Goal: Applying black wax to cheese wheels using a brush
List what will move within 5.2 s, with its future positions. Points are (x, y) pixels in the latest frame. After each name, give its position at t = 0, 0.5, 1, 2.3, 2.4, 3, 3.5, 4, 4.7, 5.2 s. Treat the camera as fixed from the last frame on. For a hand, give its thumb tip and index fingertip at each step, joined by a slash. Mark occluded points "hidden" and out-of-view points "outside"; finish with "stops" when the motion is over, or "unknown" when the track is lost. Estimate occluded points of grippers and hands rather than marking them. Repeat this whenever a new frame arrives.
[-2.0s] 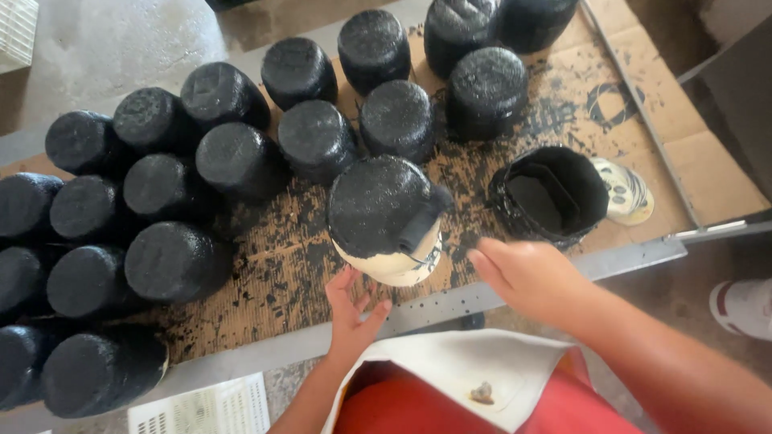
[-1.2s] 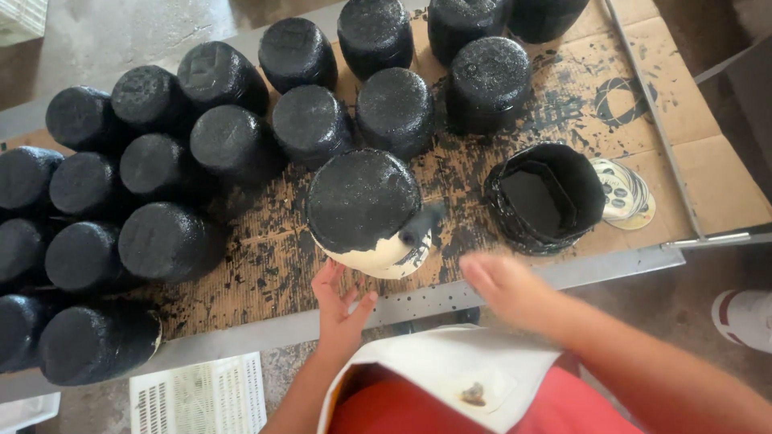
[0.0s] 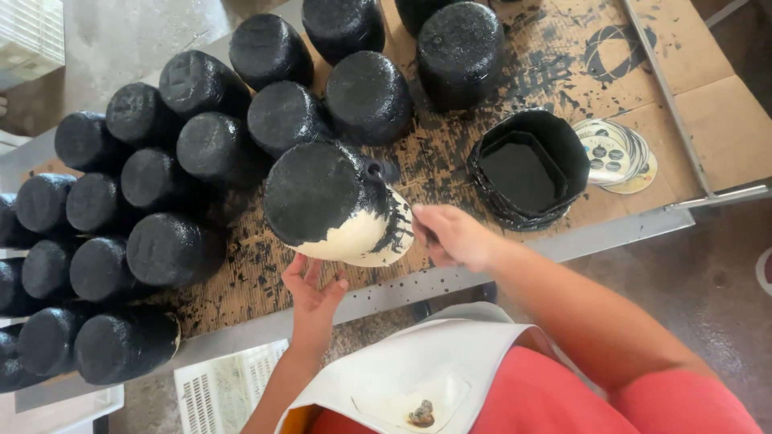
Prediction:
small black paint roller: (386, 178) (392, 178) (398, 189) (396, 178) (392, 172) (354, 138) (439, 152) (320, 266) (302, 260) (319, 264)
left hand: (346, 283)/(305, 259) (349, 285)/(305, 258) (347, 285)/(304, 261) (294, 249)/(294, 237) (301, 250)/(301, 238) (338, 288)/(327, 268) (324, 284)/(313, 271) (301, 312)/(292, 301) (295, 306)/(282, 293) (292, 306)/(280, 290)
right hand: (416, 207)/(425, 243) (420, 209)/(425, 239) (422, 219)/(429, 247) (427, 211)/(430, 203) (427, 212)/(424, 203) (387, 152)/(390, 144) (498, 183)/(483, 171) (410, 251)/(362, 263) (362, 285)/(351, 275) (368, 302)/(365, 295)

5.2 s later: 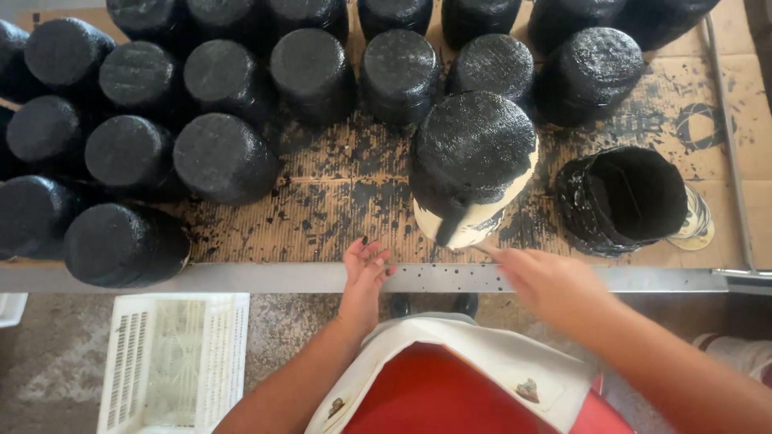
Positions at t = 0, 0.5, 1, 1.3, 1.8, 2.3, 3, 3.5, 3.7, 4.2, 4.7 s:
small black paint roller: (452, 225) (466, 230) (419, 237) (466, 237) (470, 239) (441, 222) (463, 237) (632, 193) (684, 194) (628, 191) (622, 195)
left hand: (380, 261)/(362, 242) (369, 261)/(355, 240) (361, 256)/(349, 240) (351, 258)/(340, 242) (350, 254)/(340, 237) (356, 252)/(345, 232) (354, 259)/(346, 239) (368, 252)/(360, 237) (390, 249)/(375, 234) (416, 258)/(400, 251) (425, 273)/(407, 261)
right hand: (505, 276)/(498, 270) (507, 283)/(505, 274) (460, 272)/(453, 295) (502, 280)/(489, 288) (499, 283)/(487, 283) (473, 269)/(460, 273) (494, 274)/(487, 286) (651, 251)/(645, 246) (700, 260)/(704, 250) (661, 218)/(661, 221) (671, 208)/(663, 210)

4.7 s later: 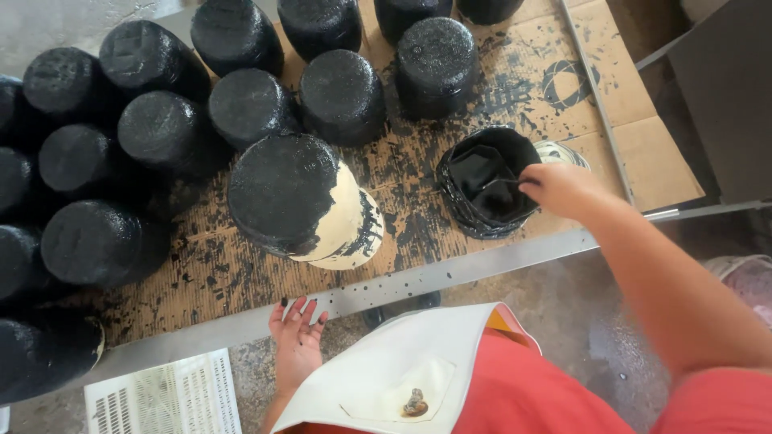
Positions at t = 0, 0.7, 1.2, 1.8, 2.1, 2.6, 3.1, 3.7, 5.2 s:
small black paint roller: (482, 181) (515, 163) (427, 193) (357, 205) (352, 163) (356, 166) (430, 166) (486, 182) (360, 201)
left hand: (294, 314)/(283, 303) (312, 314)/(302, 301) (302, 307)/(296, 297) (266, 308)/(256, 295) (269, 306)/(258, 293) (280, 305)/(267, 295) (280, 310)/(265, 301) (288, 317)/(276, 307) (292, 319)/(282, 307)
right hand: (525, 185)/(524, 186) (560, 188)/(552, 184) (471, 230)/(460, 213) (409, 253)/(402, 239) (398, 209)/(391, 205) (396, 203)/(394, 206) (476, 206)/(468, 201) (516, 196)/(523, 201) (419, 238)/(414, 222)

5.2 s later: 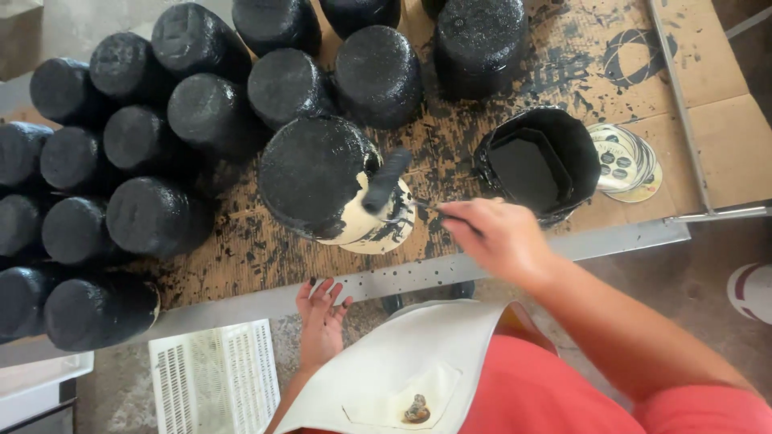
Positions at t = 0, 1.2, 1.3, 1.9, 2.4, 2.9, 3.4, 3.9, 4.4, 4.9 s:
small black paint roller: (388, 183) (377, 138) (385, 150) (396, 186) (337, 252) (329, 244) (356, 231) (383, 215) (364, 227) (385, 212)
left hand: (320, 297)/(312, 285) (309, 304)/(298, 290) (309, 304)/(299, 292) (317, 297)/(305, 285) (317, 299)/(304, 284) (317, 300)/(303, 287) (318, 301)/(302, 288) (271, 253)/(278, 237) (242, 199)/(292, 181) (246, 195)/(296, 183)
right hand: (449, 224)/(444, 208) (417, 181)/(409, 180) (429, 193)/(418, 195) (438, 221)/(433, 230) (397, 267)/(389, 264) (389, 263)/(383, 260) (416, 254)/(411, 244) (447, 241)/(440, 232) (428, 247)/(420, 243) (449, 242)/(445, 230)

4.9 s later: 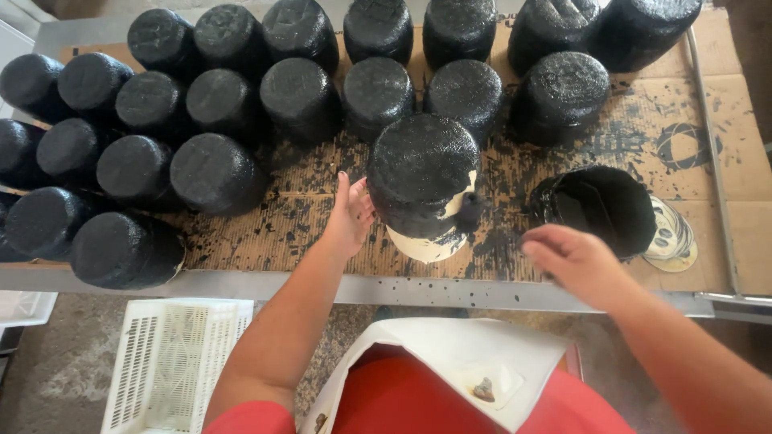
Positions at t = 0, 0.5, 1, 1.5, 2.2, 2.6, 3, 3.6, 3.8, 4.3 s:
small black paint roller: (470, 216) (420, 233) (482, 194) (471, 205) (479, 179) (451, 206) (466, 182) (470, 159) (479, 179) (479, 190)
left hand: (338, 171)/(372, 175) (338, 172)/(372, 177) (340, 172)/(379, 176) (337, 172)/(377, 178) (339, 179)/(373, 177) (342, 178)/(374, 176) (345, 177)/(371, 174) (346, 182)/(370, 175) (344, 183)/(370, 176) (344, 191)/(367, 184)
right hand: (531, 254)/(522, 245) (475, 265)/(468, 257) (517, 243)/(510, 235) (501, 252)/(498, 242) (503, 240)/(500, 218) (474, 262)/(466, 245) (479, 247)/(476, 236) (490, 219)/(489, 210) (484, 245)/(479, 238) (489, 251)/(485, 245)

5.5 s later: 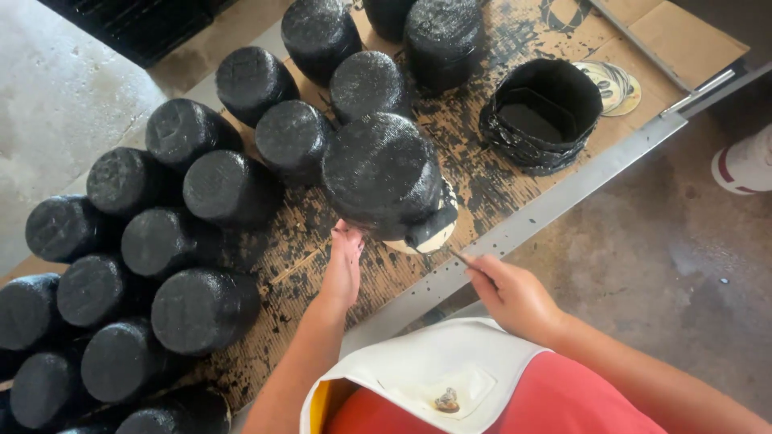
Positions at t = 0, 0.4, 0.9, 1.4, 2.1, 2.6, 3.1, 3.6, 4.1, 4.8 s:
small black paint roller: (432, 229) (448, 176) (446, 147) (429, 239) (440, 230) (430, 239) (449, 195) (411, 252) (450, 205) (347, 228)
left hand: (331, 237)/(348, 217) (334, 239)/(349, 219) (334, 238)/(345, 219) (335, 231)/(349, 210) (339, 233)/(360, 214) (336, 233)/(347, 209) (337, 233)/(350, 211) (335, 233)/(351, 212) (313, 288)/(327, 264) (325, 340)/(342, 317)
right hand: (473, 278)/(472, 271) (479, 235)/(477, 226) (476, 193)/(469, 184) (470, 268)/(460, 262) (479, 260)/(468, 260) (475, 269)/(466, 272) (482, 230)/(475, 240) (453, 276)/(443, 280) (489, 237)/(486, 250) (375, 268)/(373, 273)

